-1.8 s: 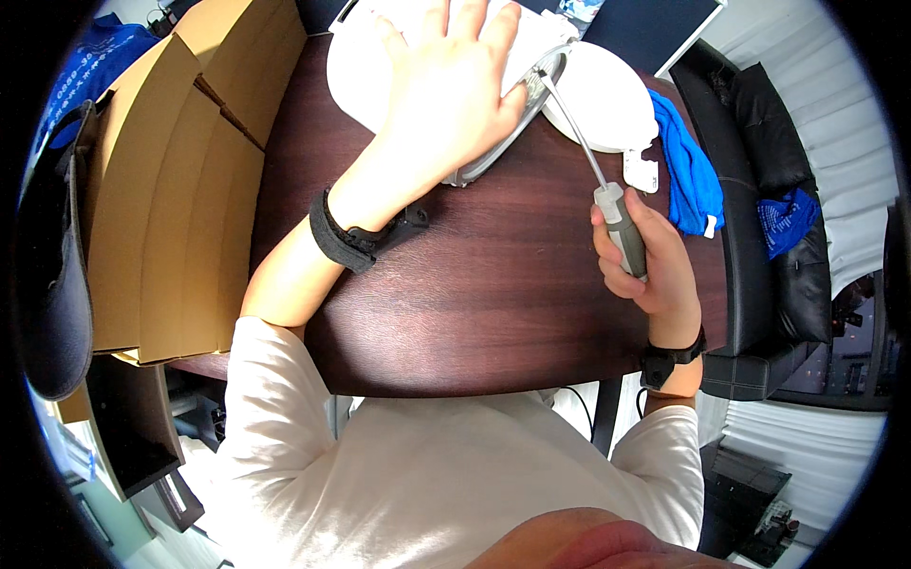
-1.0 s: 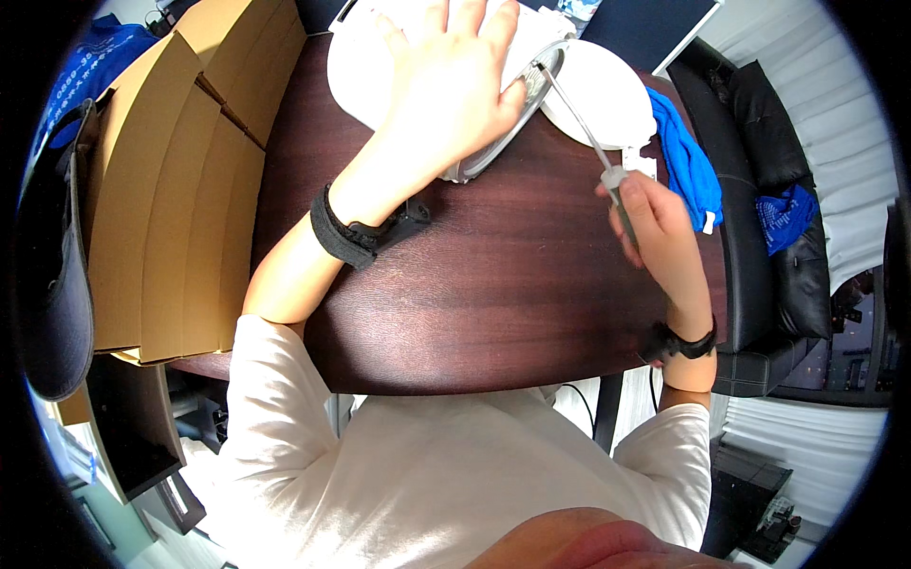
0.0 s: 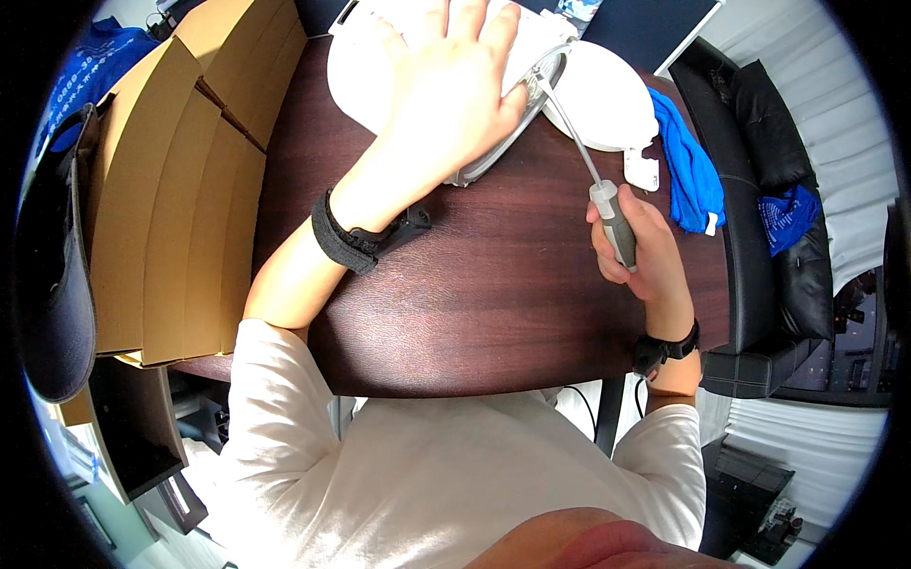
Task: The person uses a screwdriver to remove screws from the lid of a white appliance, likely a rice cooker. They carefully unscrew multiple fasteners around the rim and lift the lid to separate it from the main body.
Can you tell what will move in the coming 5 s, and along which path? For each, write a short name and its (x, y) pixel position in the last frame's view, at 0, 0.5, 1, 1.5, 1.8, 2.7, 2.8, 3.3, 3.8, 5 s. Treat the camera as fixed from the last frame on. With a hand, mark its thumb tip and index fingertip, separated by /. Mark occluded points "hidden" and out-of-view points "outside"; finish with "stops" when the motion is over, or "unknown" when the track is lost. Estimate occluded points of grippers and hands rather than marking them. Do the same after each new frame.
gray-handled screwdriver: (601, 189) (604, 187) (604, 185) (639, 152) (654, 137) (584, 78) (612, 83) (657, 191) (666, 194) (645, 69)
white appliance with metal inner lid: (446, 78) (446, 78) (446, 78) (446, 78) (446, 78) (446, 78) (446, 78) (446, 78) (446, 78) (467, 76)
right hand: (627, 182)/(592, 218) (628, 184)/(594, 219) (630, 183)/(597, 217) (637, 175)/(662, 155) (630, 155)/(636, 145) (542, 78)/(541, 82) (567, 82)/(565, 85) (644, 193)/(646, 202) (649, 195)/(654, 209) (623, 51)/(628, 39)

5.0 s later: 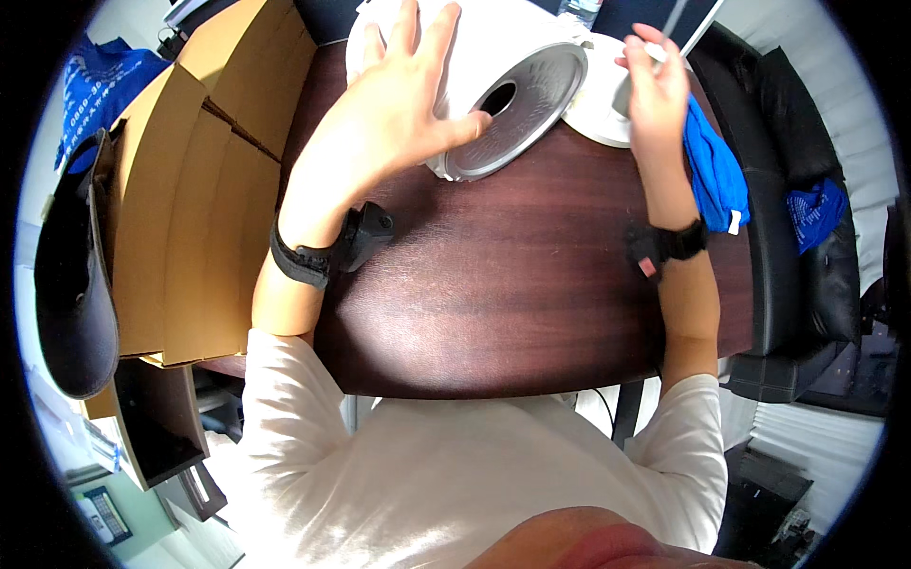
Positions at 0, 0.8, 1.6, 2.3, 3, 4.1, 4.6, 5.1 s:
gray-handled screwdriver: (651, 57) (578, 72) (578, 164) (582, 175) (582, 181) (581, 178) (617, 142) (605, 159)
white appliance with metal inner lid: (463, 78) (409, 90) (441, 72) stops
left hand: (472, 121)/(453, 10) (416, 133)/(409, 36) (479, 85)/(485, 21) (484, 57)/(503, 21) (489, 58)/(503, 23) (485, 55)/(503, 21) stops
right hand: (625, 40)/(630, 27) (566, 57)/(563, 54) (574, 182)/(559, 156) (590, 184)/(559, 164) (593, 190)/(557, 171) (595, 187)/(557, 170) (613, 162)/(616, 122) (612, 179)/(587, 159)

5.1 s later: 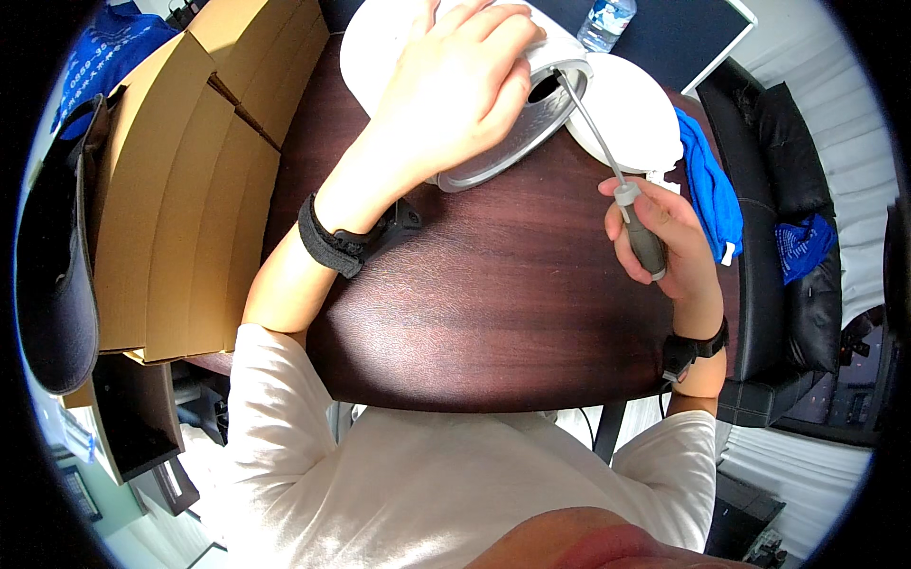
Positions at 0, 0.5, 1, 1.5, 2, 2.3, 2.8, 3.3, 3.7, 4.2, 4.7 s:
gray-handled screwdriver: (623, 188) (646, 178) (624, 191) (622, 190) (650, 167) (630, 191) (625, 196) (622, 198) (621, 196) (623, 198) (635, 174)
right hand: (630, 209)/(606, 186) (638, 198)/(639, 168) (640, 196)/(601, 193) (635, 198)/(600, 192) (639, 182)/(651, 148) (638, 196)/(608, 193) (646, 196)/(597, 203) (645, 195)/(593, 205) (647, 193)/(594, 205) (642, 196)/(594, 206) (623, 190)/(635, 157)

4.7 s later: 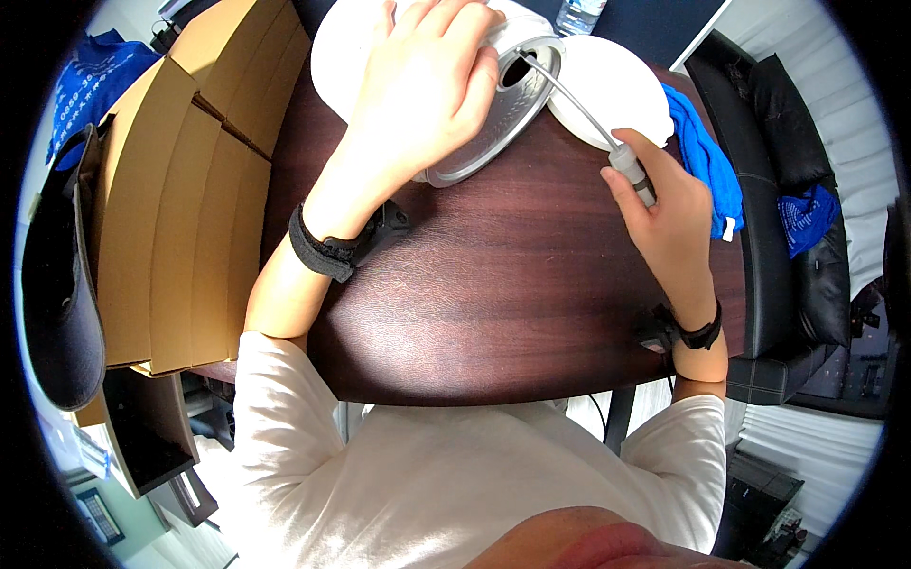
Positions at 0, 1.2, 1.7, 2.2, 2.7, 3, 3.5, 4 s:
gray-handled screwdriver: (619, 152) (600, 174) (603, 174) (607, 174) (611, 173) (609, 175) (637, 146) (616, 162)
right hand: (608, 170)/(617, 135) (621, 172)/(572, 186) (624, 171)/(574, 186) (631, 167)/(578, 187) (635, 167)/(582, 187) (633, 170)/(580, 189) (625, 166)/(634, 128) (609, 179)/(594, 159)

